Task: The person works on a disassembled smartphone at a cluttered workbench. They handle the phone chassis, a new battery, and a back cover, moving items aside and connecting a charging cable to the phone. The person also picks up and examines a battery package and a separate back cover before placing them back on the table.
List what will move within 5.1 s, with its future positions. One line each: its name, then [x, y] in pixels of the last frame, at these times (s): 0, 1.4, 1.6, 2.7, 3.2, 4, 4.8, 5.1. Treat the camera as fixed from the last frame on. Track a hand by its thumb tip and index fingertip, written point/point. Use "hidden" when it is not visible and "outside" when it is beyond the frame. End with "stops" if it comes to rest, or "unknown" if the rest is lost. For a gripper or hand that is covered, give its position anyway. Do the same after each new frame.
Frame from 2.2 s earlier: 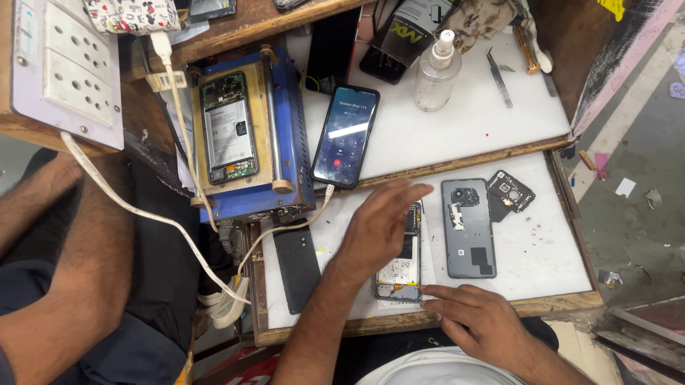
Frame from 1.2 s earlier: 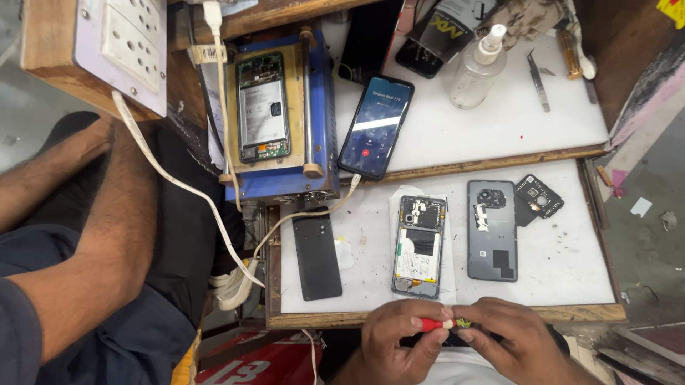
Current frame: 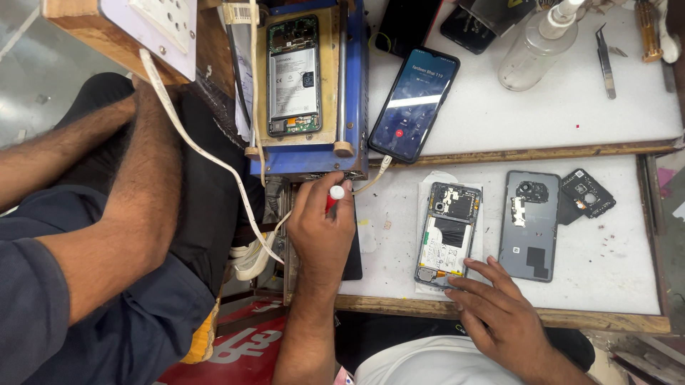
red and white screwdriver: [333, 201] [329, 169] [301, 178] [364, 208] [344, 192] [388, 230] [392, 238] [398, 239]
left hand: [348, 185]/[339, 175] [330, 160]/[326, 151] [313, 160]/[311, 147] [360, 209]/[368, 194] [355, 196]/[333, 172] [402, 234]/[378, 204] [409, 249]/[379, 218] [416, 252]/[387, 224]
right hand: [463, 311]/[452, 292] [428, 273]/[416, 258] [426, 276]/[416, 261] [425, 273]/[415, 257] [420, 272]/[410, 255] [424, 260]/[426, 249] stops

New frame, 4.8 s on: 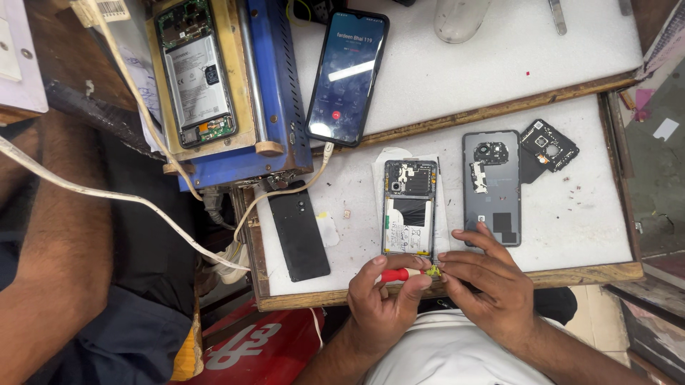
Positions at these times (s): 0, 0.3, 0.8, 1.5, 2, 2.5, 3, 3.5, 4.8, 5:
red and white screwdriver: [405, 275] [414, 279] [363, 192] [367, 173] [367, 171] hidden hidden hidden [391, 204] [451, 277]
left hand: [427, 281]/[384, 255] [438, 287]/[397, 267] [376, 192]/[341, 174] [386, 173]/[360, 154] [387, 172]/[362, 153] [387, 178]/[398, 144] [394, 176]/[405, 145] [393, 177]/[404, 146] [400, 200]/[397, 178] [462, 276]/[438, 260]
right hand: [445, 278]/[445, 269] [442, 277]/[445, 269] [434, 276]/[428, 253] [430, 274]/[426, 262] [432, 274]/[428, 262] [434, 276]/[427, 263] [437, 277]/[428, 266] [439, 278]/[429, 266] [450, 276]/[446, 245] [479, 262]/[476, 236]

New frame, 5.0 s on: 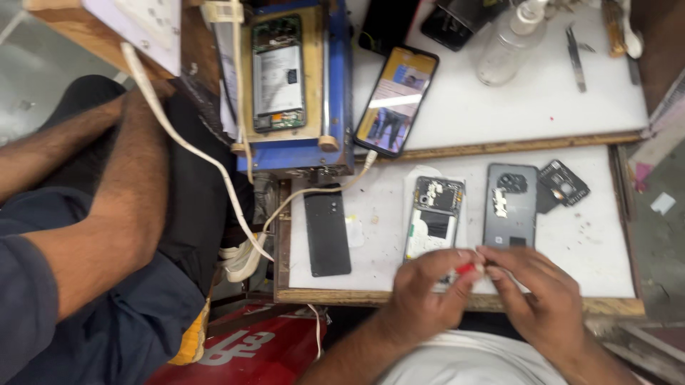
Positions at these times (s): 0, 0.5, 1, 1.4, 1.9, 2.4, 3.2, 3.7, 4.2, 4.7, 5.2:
opened smartphone with Crown screen film: [433, 227] [433, 227] [436, 227] [434, 223] [448, 223] [455, 229] [464, 253] [467, 263] [483, 254] [480, 251] [480, 247]
red and white screwdriver: [469, 268] [588, 149] [605, 72] stops
left hand: [478, 271]/[461, 250] [410, 256]/[401, 236] [453, 269]/[420, 216] [428, 244]/[414, 214] [459, 266]/[454, 236] [480, 278]/[465, 245] [440, 264]/[442, 249] [454, 283]/[442, 227] [456, 316]/[448, 274] [459, 297]/[447, 266] [450, 291]/[449, 259]
right hand: [490, 269]/[490, 245] [621, 150]/[600, 147] [592, 128]/[602, 100] [458, 271]/[453, 232] [476, 243]/[460, 240] [487, 241]/[472, 243] [511, 234]/[439, 227] [529, 248]/[449, 235] [550, 240]/[465, 221] [541, 240]/[459, 222] [544, 234]/[455, 222]

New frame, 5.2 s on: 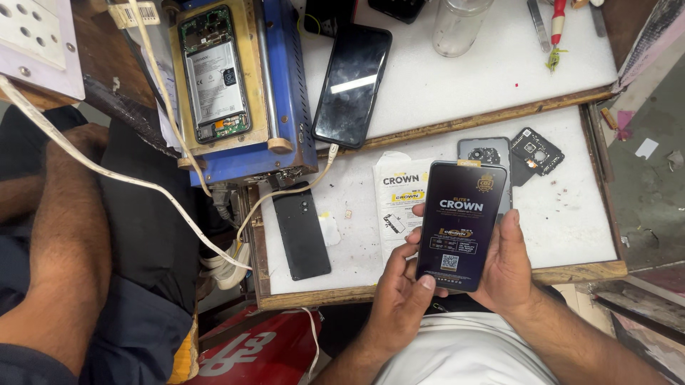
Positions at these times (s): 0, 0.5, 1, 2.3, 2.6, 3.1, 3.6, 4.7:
opened smartphone with Crown screen film: [459, 226] [460, 221] [462, 221] [458, 224] [454, 225] [458, 222] [460, 221] [437, 217]
left hand: [432, 277]/[430, 241] [456, 308]/[447, 272] [431, 293]/[419, 266] [476, 318]/[464, 258] [479, 314]/[468, 255] [469, 311]/[461, 265] [450, 292]/[436, 257] [461, 281]/[428, 230]
right hand: [521, 206]/[428, 205] [521, 204]/[439, 187] [521, 203]/[436, 190] [521, 209]/[440, 192] [516, 208]/[438, 190] [517, 205]/[440, 186] [521, 204]/[434, 191] [458, 222]/[422, 187]

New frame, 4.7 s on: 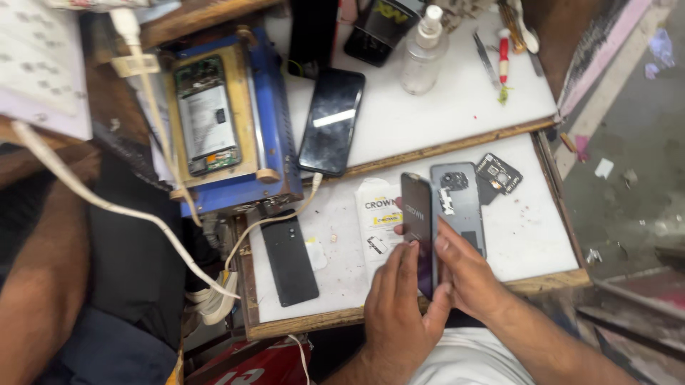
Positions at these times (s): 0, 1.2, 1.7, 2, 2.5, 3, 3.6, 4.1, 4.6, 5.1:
opened smartphone with Crown screen film: [420, 233] [442, 247] [456, 243] [469, 239] [476, 238] [481, 235] [487, 236] [487, 238] [487, 240] [490, 236]
left hand: [446, 292]/[412, 245] [400, 285]/[402, 272] [405, 298]/[407, 269] [418, 297]/[409, 259] [429, 302]/[408, 254] [432, 298]/[412, 251] [428, 290]/[418, 253] [423, 286]/[417, 252] [420, 288]/[417, 257] [425, 296]/[416, 255]
right hand: [438, 236]/[405, 207] [448, 240]/[420, 214] [458, 239]/[437, 201] [465, 246]/[450, 205] [471, 247]/[460, 201] [480, 244]/[449, 211] [488, 246]/[466, 203] [488, 249]/[466, 205] [488, 253]/[468, 206] [489, 246]/[467, 207]

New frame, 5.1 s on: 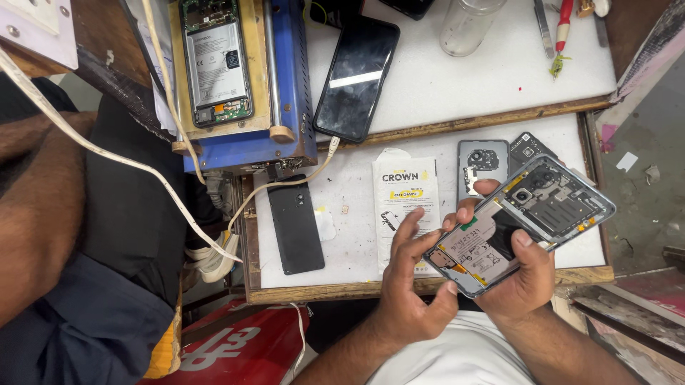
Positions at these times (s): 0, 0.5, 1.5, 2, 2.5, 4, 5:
opened smartphone with Crown screen film: [519, 225] [518, 227] [523, 265] [406, 264] [274, 236] [418, 219] [398, 196]
left hand: [436, 279]/[433, 237] [439, 282]/[434, 241] [397, 269]/[394, 261] [374, 282]/[378, 264] [264, 267]/[253, 253] [295, 247]/[266, 206] [288, 174]/[287, 175]
right hand: [519, 237]/[496, 191] [520, 239]/[487, 197] [548, 268]/[497, 213] [442, 268]/[422, 217] [417, 274]/[414, 264] [448, 245]/[450, 195] [355, 212]/[341, 204]

